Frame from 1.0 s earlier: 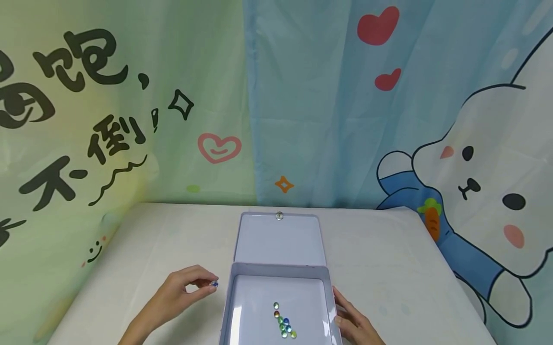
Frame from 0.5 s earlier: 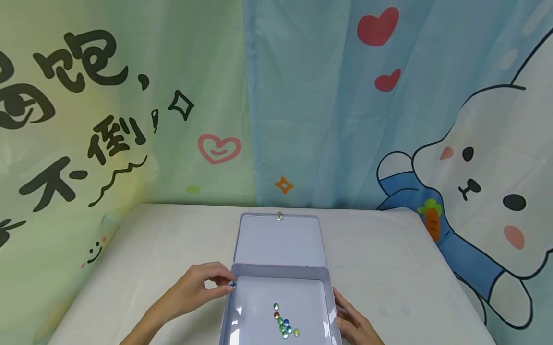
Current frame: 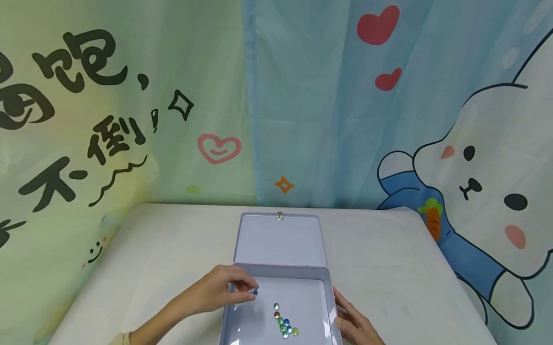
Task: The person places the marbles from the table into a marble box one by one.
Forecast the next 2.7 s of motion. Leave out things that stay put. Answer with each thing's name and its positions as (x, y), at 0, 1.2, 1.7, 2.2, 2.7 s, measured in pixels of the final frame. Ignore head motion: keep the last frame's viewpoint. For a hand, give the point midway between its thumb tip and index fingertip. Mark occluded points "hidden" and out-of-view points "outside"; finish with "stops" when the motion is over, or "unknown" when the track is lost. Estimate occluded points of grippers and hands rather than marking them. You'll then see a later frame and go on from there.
blue glass marble: (255, 291) (313, 305) (312, 306) stops
left hand: (263, 291) (322, 304) (321, 305) (322, 305) (326, 296)

